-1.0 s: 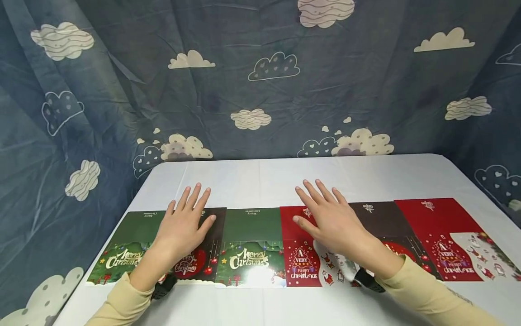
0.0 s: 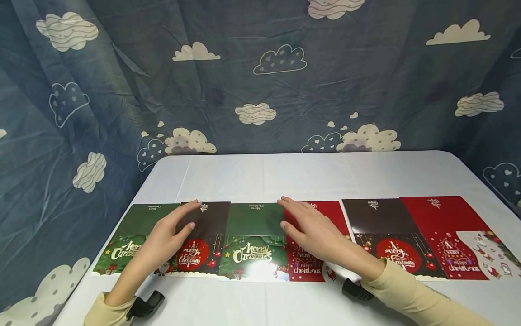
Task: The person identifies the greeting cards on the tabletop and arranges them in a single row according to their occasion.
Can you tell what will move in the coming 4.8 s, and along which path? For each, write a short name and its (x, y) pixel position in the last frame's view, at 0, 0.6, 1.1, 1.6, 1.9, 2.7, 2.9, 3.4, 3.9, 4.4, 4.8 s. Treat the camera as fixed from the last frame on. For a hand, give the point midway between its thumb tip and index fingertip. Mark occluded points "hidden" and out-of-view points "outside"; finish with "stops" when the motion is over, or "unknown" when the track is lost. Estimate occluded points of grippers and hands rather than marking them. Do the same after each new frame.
green Christmas card: (254, 240) (254, 240) (254, 240) (254, 237) (252, 235) (235, 216) (230, 209) (219, 195) (208, 187) (199, 182) (191, 180)
left hand: (206, 214) (227, 218) (231, 216) (228, 214) (224, 212) (208, 197) (204, 190) (194, 177) (183, 169) (171, 166) (162, 164)
right hand: (287, 212) (294, 218) (293, 225) (291, 223) (291, 221) (275, 201) (270, 192) (259, 179) (245, 172) (236, 162) (230, 160)

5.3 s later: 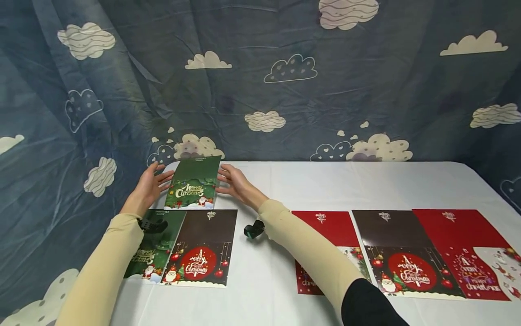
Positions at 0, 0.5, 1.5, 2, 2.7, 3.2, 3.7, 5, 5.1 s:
left hand: (169, 163) (162, 166) (166, 168) (166, 168) (178, 161) (171, 173) (157, 192) (134, 217) (133, 217)
right hand: (230, 165) (226, 166) (224, 172) (225, 171) (231, 164) (224, 176) (206, 206) (184, 237) (181, 242)

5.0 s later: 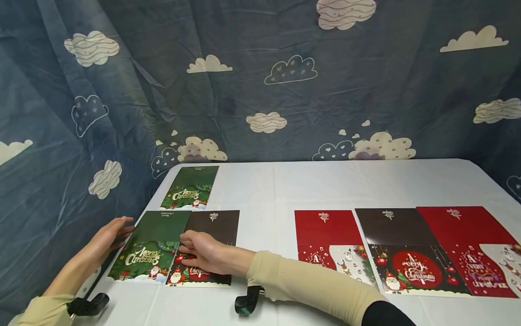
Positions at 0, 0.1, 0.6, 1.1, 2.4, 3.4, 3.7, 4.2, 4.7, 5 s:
green Christmas card: (151, 244) (151, 244) (149, 244) (148, 244) (165, 227) (192, 200) (198, 194) (208, 185) (218, 182) (220, 185)
left hand: (140, 218) (139, 218) (137, 219) (134, 216) (144, 204) (172, 186) (177, 178) (190, 169) (198, 164) (203, 169)
right hand: (188, 237) (185, 242) (189, 232) (194, 227) unknown

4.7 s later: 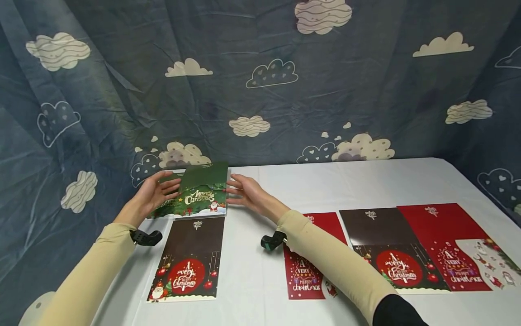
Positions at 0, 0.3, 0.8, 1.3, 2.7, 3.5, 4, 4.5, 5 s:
green Christmas card: (202, 188) (204, 191) (207, 191) (210, 192) (219, 192) stops
left hand: (180, 170) (186, 175) (190, 175) (194, 176) (203, 177) (200, 177) (204, 181) (215, 193) (244, 212)
right hand: (240, 174) (242, 177) (244, 179) (246, 180) (250, 182) (253, 181) (264, 181) (275, 188) (308, 199)

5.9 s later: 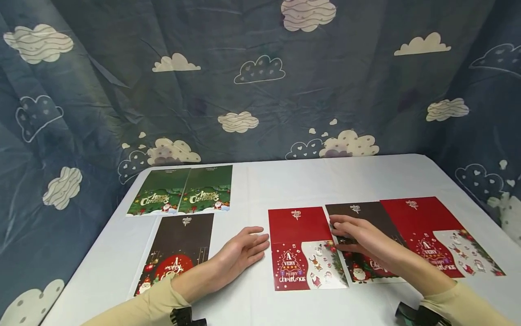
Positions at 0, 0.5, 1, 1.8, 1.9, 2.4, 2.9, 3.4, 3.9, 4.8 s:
red Christmas card: (304, 245) (304, 245) (299, 247) (287, 232) (285, 227) (274, 208) (263, 192) (256, 183) stops
left hand: (269, 231) (272, 234) (267, 232) (251, 214) (250, 211) (238, 193) (229, 175) (228, 168) (230, 168) (234, 170)
right hand: (337, 222) (336, 228) (333, 228) (325, 213) (324, 209) (312, 190) (298, 173) (288, 163) (286, 164) (284, 169)

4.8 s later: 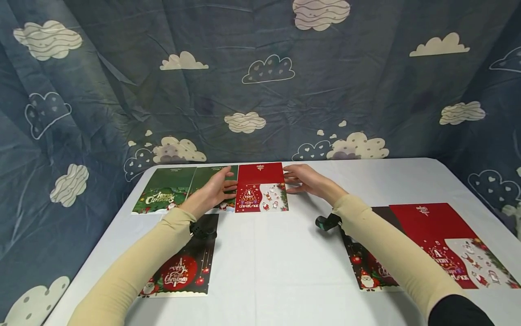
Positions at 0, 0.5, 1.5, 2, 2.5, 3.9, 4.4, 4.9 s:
left hand: (240, 170) (240, 170) (258, 178) (281, 190) (308, 208) (378, 220) (400, 224) (409, 225)
right hand: (291, 170) (293, 170) (324, 172) (361, 181) (385, 191) (461, 208) (484, 211) (490, 220)

